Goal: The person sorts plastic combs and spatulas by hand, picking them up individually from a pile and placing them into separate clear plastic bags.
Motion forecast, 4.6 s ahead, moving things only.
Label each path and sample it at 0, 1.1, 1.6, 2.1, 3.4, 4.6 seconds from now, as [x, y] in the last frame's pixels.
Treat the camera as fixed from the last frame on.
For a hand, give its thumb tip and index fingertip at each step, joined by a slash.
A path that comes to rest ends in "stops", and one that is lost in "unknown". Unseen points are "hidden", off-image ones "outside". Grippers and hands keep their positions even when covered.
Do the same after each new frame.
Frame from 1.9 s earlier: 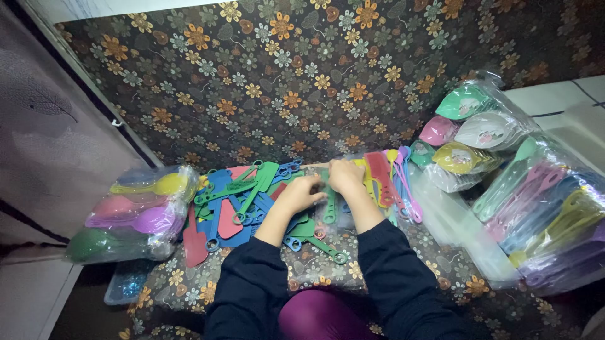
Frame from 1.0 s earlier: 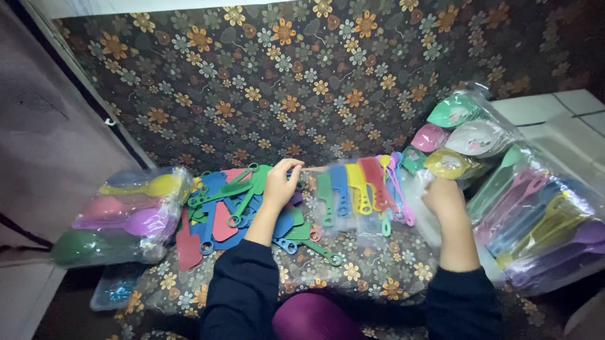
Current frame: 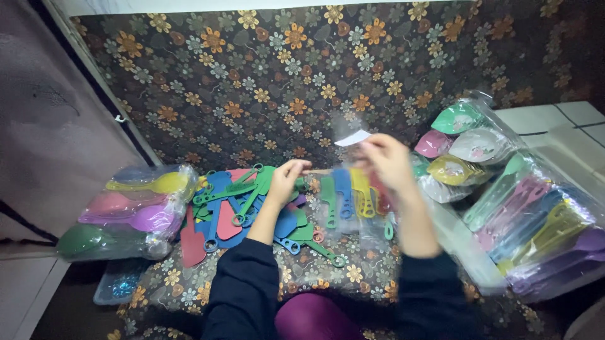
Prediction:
clear plastic bag: [352, 135] [286, 170] [285, 165] [302, 184] [302, 194] [303, 184]
green plastic comb: hidden hidden hidden hidden [246, 149] [331, 165]
left hand: [300, 162]/[309, 163] [267, 153]/[265, 152] [270, 154]/[269, 155] [302, 168]/[303, 170] [258, 151]/[239, 141] [295, 165]/[293, 159]
right hand: [362, 142]/[361, 141] [302, 183]/[301, 184] [304, 187]/[302, 187] [299, 174]/[299, 173] [304, 170]/[304, 176] [331, 162]/[341, 143]

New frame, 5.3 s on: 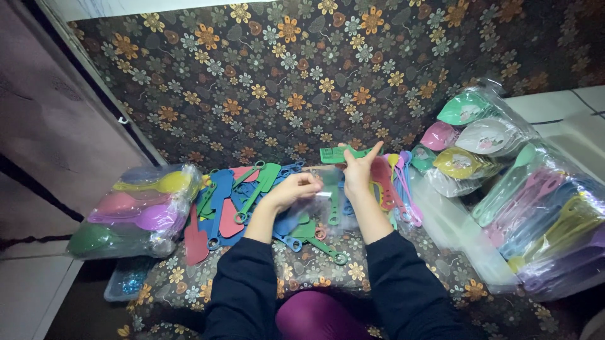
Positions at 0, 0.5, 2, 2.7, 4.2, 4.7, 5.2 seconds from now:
clear plastic bag: [317, 189] [318, 193] [314, 195] [302, 207] [299, 211] [306, 193] [302, 200]
green plastic comb: [346, 155] [356, 153] [349, 157] [335, 159] [307, 193] [309, 187] [303, 198]
left hand: [323, 188]/[318, 188] [318, 187]/[317, 188] [317, 184]/[316, 184] [322, 182]/[323, 186] [312, 175]/[314, 175] [311, 169]/[323, 181] [312, 171]/[324, 184]
right hand: [351, 153]/[385, 146] [358, 152]/[394, 141] [344, 152]/[370, 125] [330, 158]/[361, 128] [318, 161]/[320, 152] [333, 149]/[331, 152] [316, 160]/[321, 163]

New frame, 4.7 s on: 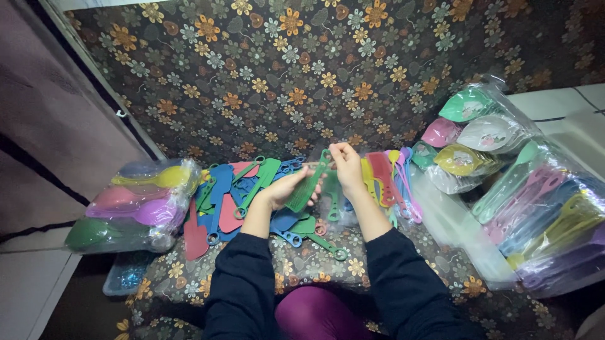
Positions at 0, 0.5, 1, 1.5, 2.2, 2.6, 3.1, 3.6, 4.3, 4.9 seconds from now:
clear plastic bag: [305, 189] [301, 196] [323, 161] [317, 159] [326, 180] [331, 195] stops
green plastic comb: [308, 183] [302, 195] [323, 161] [317, 159] [328, 180] [332, 195] stops
left hand: [310, 166]/[323, 177] [311, 167]/[323, 181] [307, 178]/[308, 171] [299, 164]/[303, 157] [305, 168]/[314, 147] [331, 189]/[330, 172] [333, 201]/[333, 182] [336, 201]/[335, 183] [309, 164]/[316, 164] [332, 192]/[324, 180]
right hand: [332, 145]/[330, 148] [315, 156]/[320, 159] [353, 141]/[351, 148] [370, 137]/[353, 151] [327, 162]/[331, 143] [333, 176]/[331, 169] [342, 156]/[344, 146] [351, 171]/[364, 158] [438, 211]/[445, 209] [417, 191]/[420, 187]

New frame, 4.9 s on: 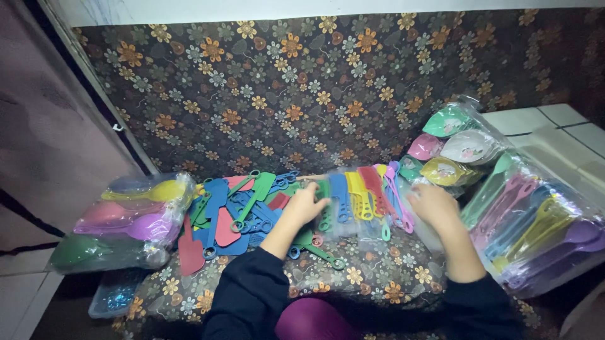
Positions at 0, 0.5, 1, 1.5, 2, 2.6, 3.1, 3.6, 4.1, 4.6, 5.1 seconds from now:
clear plastic bag: [324, 202] [316, 191] [285, 163] [284, 166] [300, 169] [314, 166] [302, 161] hidden hidden hidden hidden
green plastic comb: [324, 202] [318, 191] [287, 168] [287, 169] [304, 175] [315, 169] [303, 164] hidden hidden hidden hidden
stack of bagged green combs: [325, 205] [325, 205] [329, 203] [333, 194] [343, 165] [319, 167] [306, 162] [317, 160] stops
left hand: [328, 202]/[320, 191] [323, 192]/[312, 185] [296, 166]/[287, 163] [288, 170]/[285, 166] [306, 176]/[307, 163] [318, 180]/[314, 164] [310, 170]/[308, 156] [315, 174]/[305, 154] [308, 170]/[305, 162] [299, 171]/[294, 164] [298, 165]/[300, 163]
right hand: [407, 199]/[409, 195] [329, 164]/[325, 162] [311, 205]/[328, 196] [323, 193]/[329, 197] [347, 156]/[342, 158] [324, 170]/[331, 169] [312, 174]/[323, 155] [327, 167]/[328, 163] [319, 175]/[321, 165] [326, 168]/[328, 158] [321, 172]/[323, 162]

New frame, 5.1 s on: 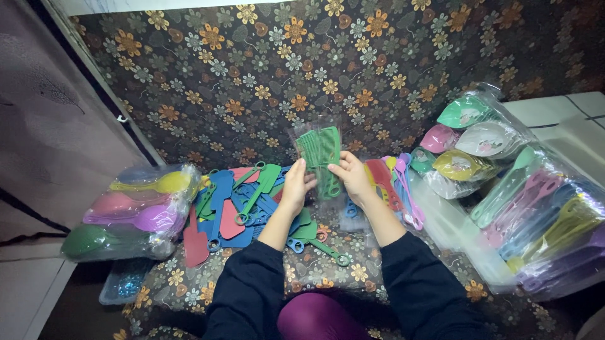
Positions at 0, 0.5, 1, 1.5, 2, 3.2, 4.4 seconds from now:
stack of bagged green combs: [321, 159] [321, 157] [324, 156] [322, 160] [319, 164] [314, 167] [310, 175]
left hand: [303, 159]/[306, 156] [305, 160]/[304, 154] [313, 166]/[312, 160] [311, 161]/[314, 156] [313, 162]/[320, 159] [295, 155]/[312, 151] [304, 159]/[292, 154]
right hand: [326, 166]/[330, 155] [329, 163]/[331, 156] [332, 160]/[333, 150] [327, 164]/[327, 155] [323, 167]/[325, 156] [312, 175]/[315, 165] [309, 183]/[314, 175]

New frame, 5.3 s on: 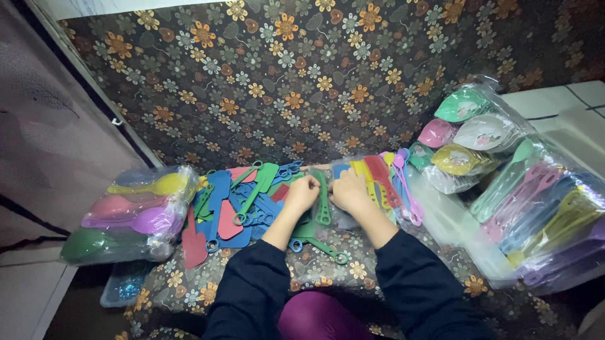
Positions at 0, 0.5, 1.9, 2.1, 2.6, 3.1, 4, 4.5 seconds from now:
stack of bagged green combs: [320, 196] [326, 192] [323, 183] [323, 182] [323, 184] [322, 182] [327, 192] [339, 192]
stack of bagged blue combs: [342, 183] [347, 181] [356, 179] [355, 179] [360, 182] [362, 180] [363, 183] [368, 183]
stack of bagged yellow combs: [364, 180] [369, 180] [380, 181] [381, 181] [383, 180] [388, 180] hidden hidden
stack of bagged red combs: [380, 178] [380, 178] [393, 174] [394, 175] [396, 174] [400, 174] [408, 181] hidden
bagged yellow comb: hidden [338, 183] [338, 183] [338, 183] [342, 189] [344, 190] [344, 190] [354, 188]
left hand: [317, 189]/[319, 187] [321, 190]/[326, 179] [341, 204]/[341, 197] [344, 208]/[340, 198] [350, 213]/[338, 206] [351, 214]/[339, 197] [327, 196]/[317, 183] [337, 198]/[332, 185]
right hand: [331, 199]/[336, 190] [343, 189]/[340, 188] [344, 186]/[351, 182] [341, 190]/[349, 181] [351, 182]/[352, 182] [347, 186]/[355, 173] [371, 159]/[365, 159] [380, 154]/[381, 152]

